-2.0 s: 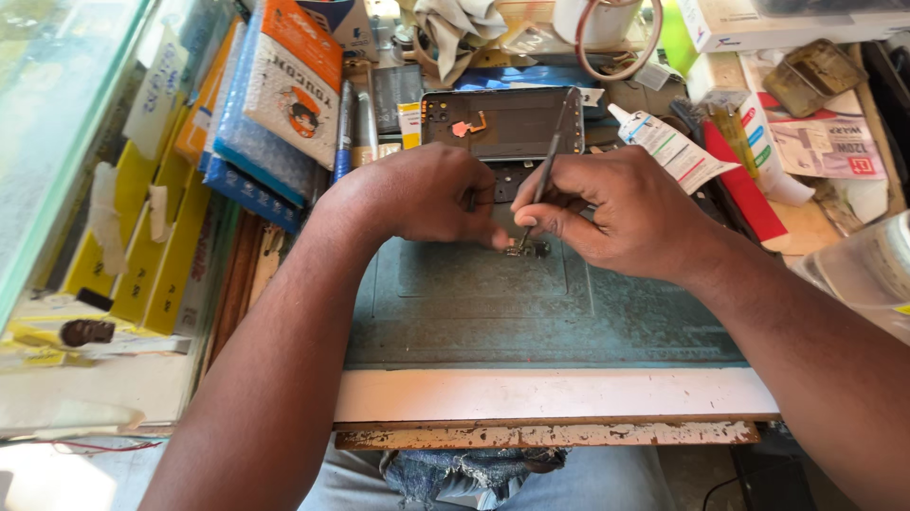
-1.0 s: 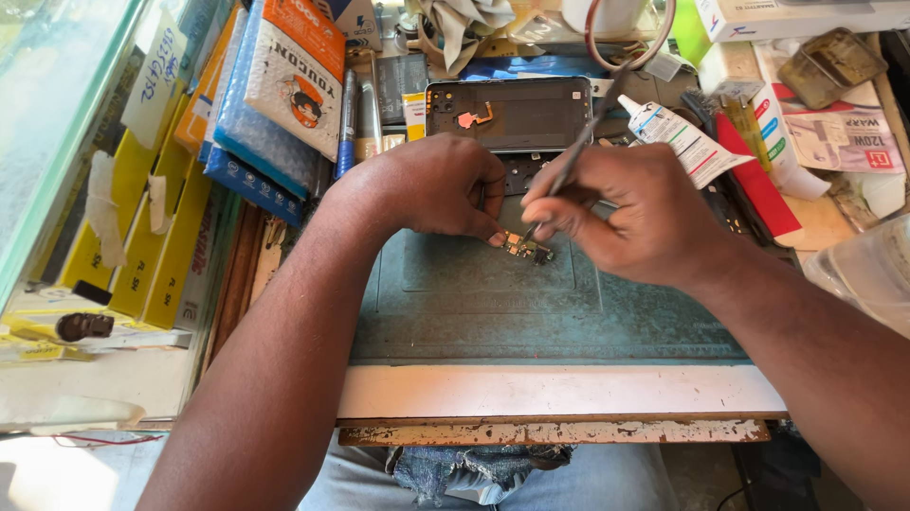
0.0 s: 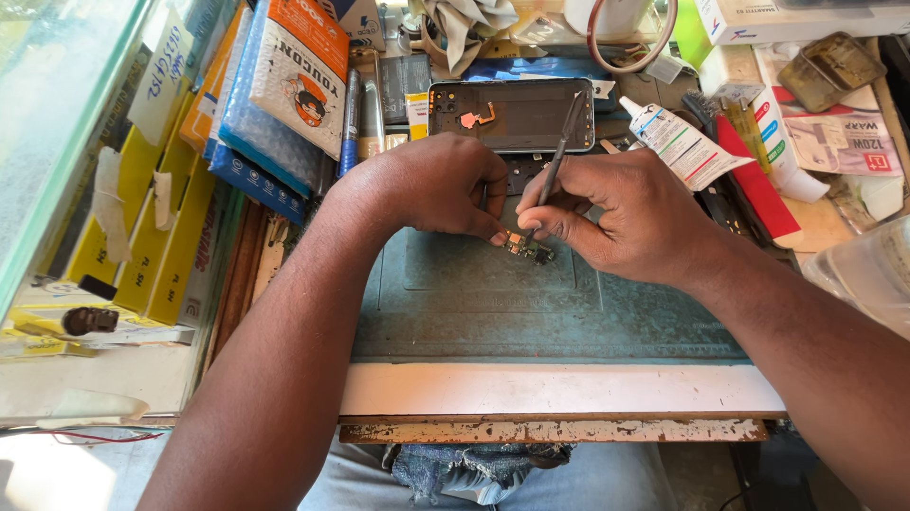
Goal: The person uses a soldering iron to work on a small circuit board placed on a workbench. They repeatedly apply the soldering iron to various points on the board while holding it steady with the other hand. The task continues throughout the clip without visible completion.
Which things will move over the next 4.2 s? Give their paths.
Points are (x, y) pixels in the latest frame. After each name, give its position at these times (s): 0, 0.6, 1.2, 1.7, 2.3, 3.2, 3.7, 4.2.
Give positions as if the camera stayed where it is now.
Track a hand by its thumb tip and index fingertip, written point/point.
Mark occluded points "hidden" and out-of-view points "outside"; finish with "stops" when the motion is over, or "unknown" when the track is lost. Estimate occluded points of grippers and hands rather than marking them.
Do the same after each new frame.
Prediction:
slim dark metal scraping tool: (553, 168) (562, 167) (553, 169) (564, 158) (553, 147) (566, 130) (569, 131) (556, 150)
left hand: (490, 243)/(478, 219) (491, 243)/(479, 219) (492, 242)/(484, 217) (494, 219)/(484, 209) (496, 255)/(489, 219) stops
right hand: (529, 225)/(528, 207) (536, 223)/(535, 211) (531, 219)/(527, 215) (532, 219)/(535, 206) (529, 210)/(531, 204) (541, 183)/(542, 176) (545, 179)/(544, 164) (538, 199)/(542, 186)

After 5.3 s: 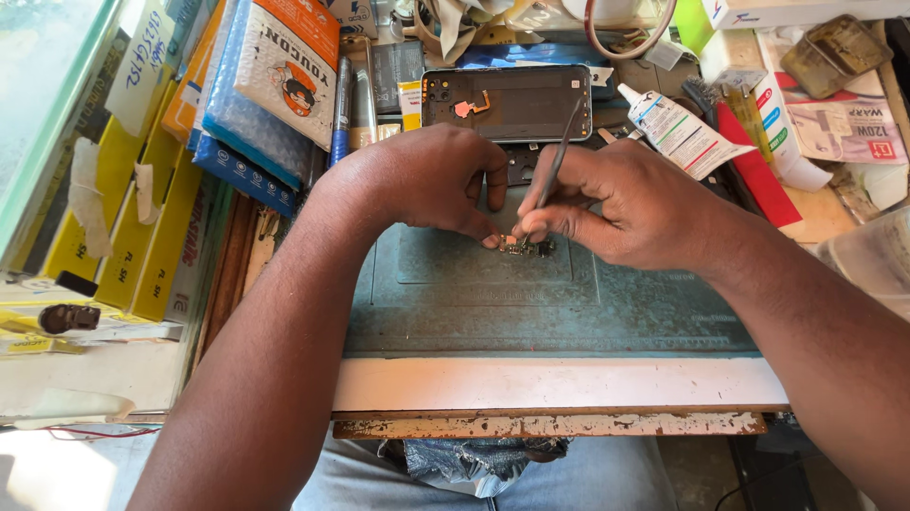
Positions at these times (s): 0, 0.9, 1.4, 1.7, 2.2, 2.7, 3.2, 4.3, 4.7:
slim dark metal scraping tool: (556, 160) (554, 147) (557, 148) (557, 137) (558, 119) (565, 124) (559, 116) (532, 161) (552, 132)
left hand: (485, 247)/(485, 206) (498, 221)/(487, 205) (498, 231)/(482, 210) (497, 233)/(486, 209) (493, 242)/(482, 211) (494, 240)/(485, 211) (493, 240)/(484, 212) (494, 242)/(484, 205) (503, 232)/(483, 209)
right hand: (529, 223)/(534, 205) (535, 205)/(535, 188) (530, 205)/(532, 191) (531, 190)/(527, 179) (536, 169)/(534, 161) (543, 156)/(540, 153) (533, 168)/(535, 155) (516, 212)/(518, 202) (526, 194)/(526, 179)

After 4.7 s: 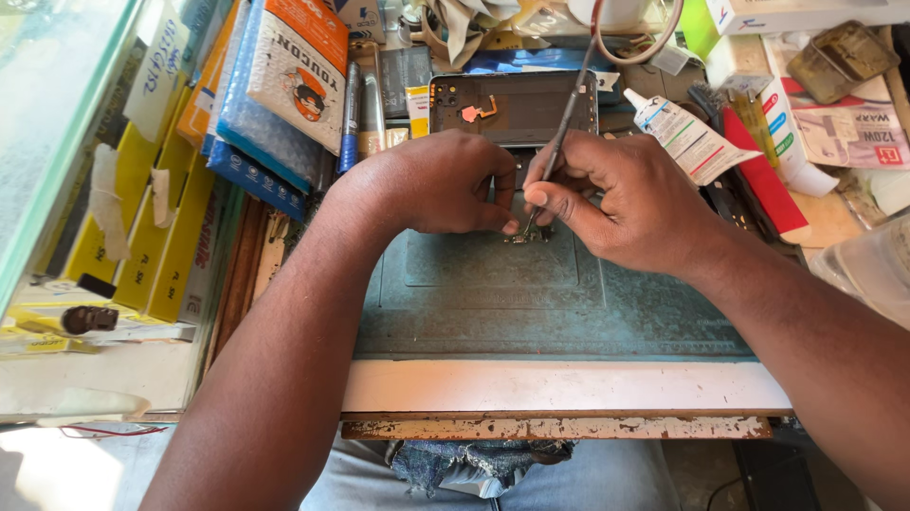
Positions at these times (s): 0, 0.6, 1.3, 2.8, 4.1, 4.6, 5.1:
left hand: (510, 233)/(490, 210) (494, 249)/(493, 211) stops
right hand: (534, 195)/(534, 180) (540, 171)/(542, 162) (540, 184)/(549, 162) (533, 187)/(540, 166) (524, 192)/(532, 178) (523, 203)/(528, 187) (526, 199)/(535, 184)

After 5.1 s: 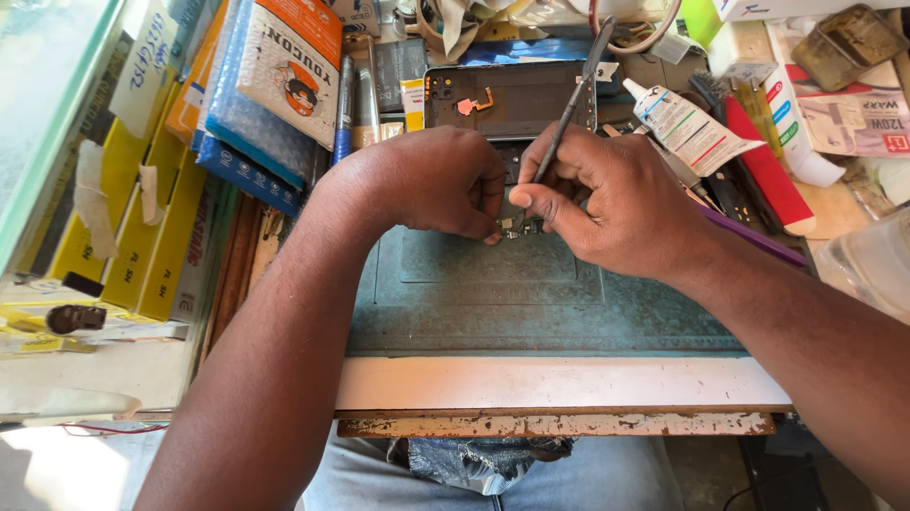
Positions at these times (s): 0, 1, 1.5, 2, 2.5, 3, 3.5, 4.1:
slim dark metal scraping tool: (563, 122) (571, 130) (561, 137) (565, 132) (566, 136) (564, 134) (566, 136) (588, 153)
right hand: (520, 196)/(531, 181) (523, 194)/(538, 184) (519, 205)/(535, 205) (511, 204)/(525, 196) (510, 206)/(523, 200) (513, 201)/(524, 198) (513, 199)/(522, 194) (521, 217)/(537, 212)

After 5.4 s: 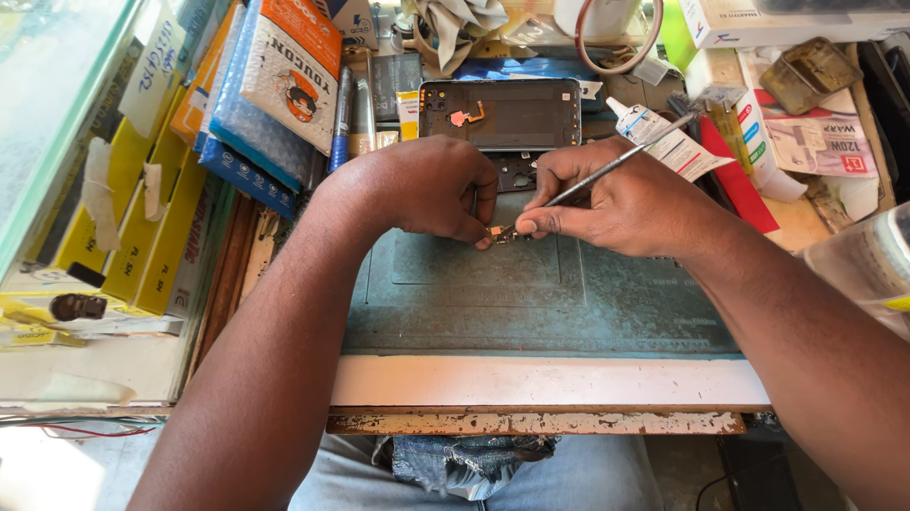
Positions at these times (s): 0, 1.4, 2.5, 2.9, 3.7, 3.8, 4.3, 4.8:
slim dark metal scraping tool: (603, 170) (624, 159) (570, 144) (572, 142) (567, 166) (564, 168) (571, 147) (566, 139)
left hand: (479, 249)/(473, 225) (475, 251)/(478, 225) (476, 246)/(469, 222) (479, 246)/(476, 223) (481, 224)/(476, 221) stops
right hand: (528, 227)/(548, 220) (534, 170)/(543, 165) (517, 209)/(522, 203) (518, 209)/(518, 201) (515, 222)/(516, 215) (513, 224)/(514, 214) (522, 208)/(513, 207) (519, 200)/(517, 199)

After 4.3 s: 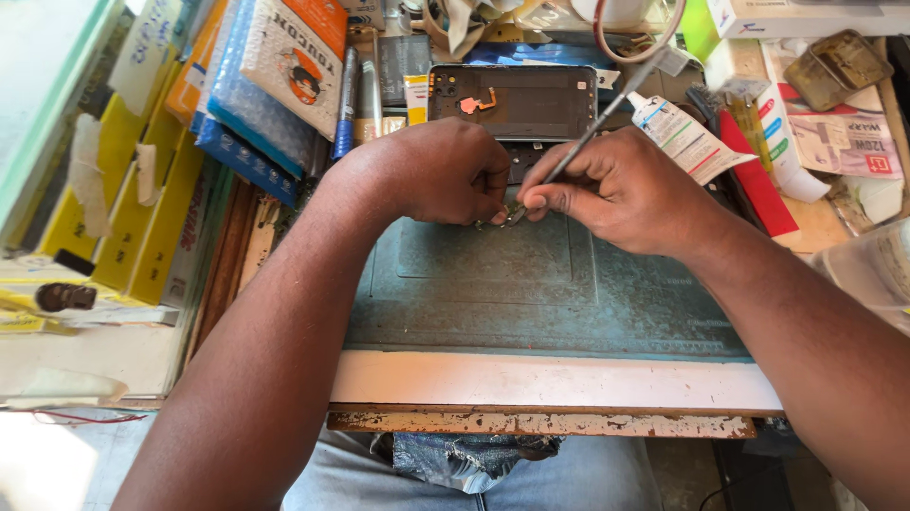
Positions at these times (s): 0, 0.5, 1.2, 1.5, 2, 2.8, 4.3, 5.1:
slim dark metal scraping tool: (589, 135) (584, 125) (585, 129) (585, 130) (588, 139) (584, 134) (598, 110) (596, 127)
right hand: (535, 197)/(525, 196) (532, 189)/(530, 188) (534, 191)/(531, 189) (531, 193)/(529, 190) (532, 198)/(532, 196) (530, 198)/(534, 194) (535, 179)/(547, 180) (529, 190)/(532, 182)

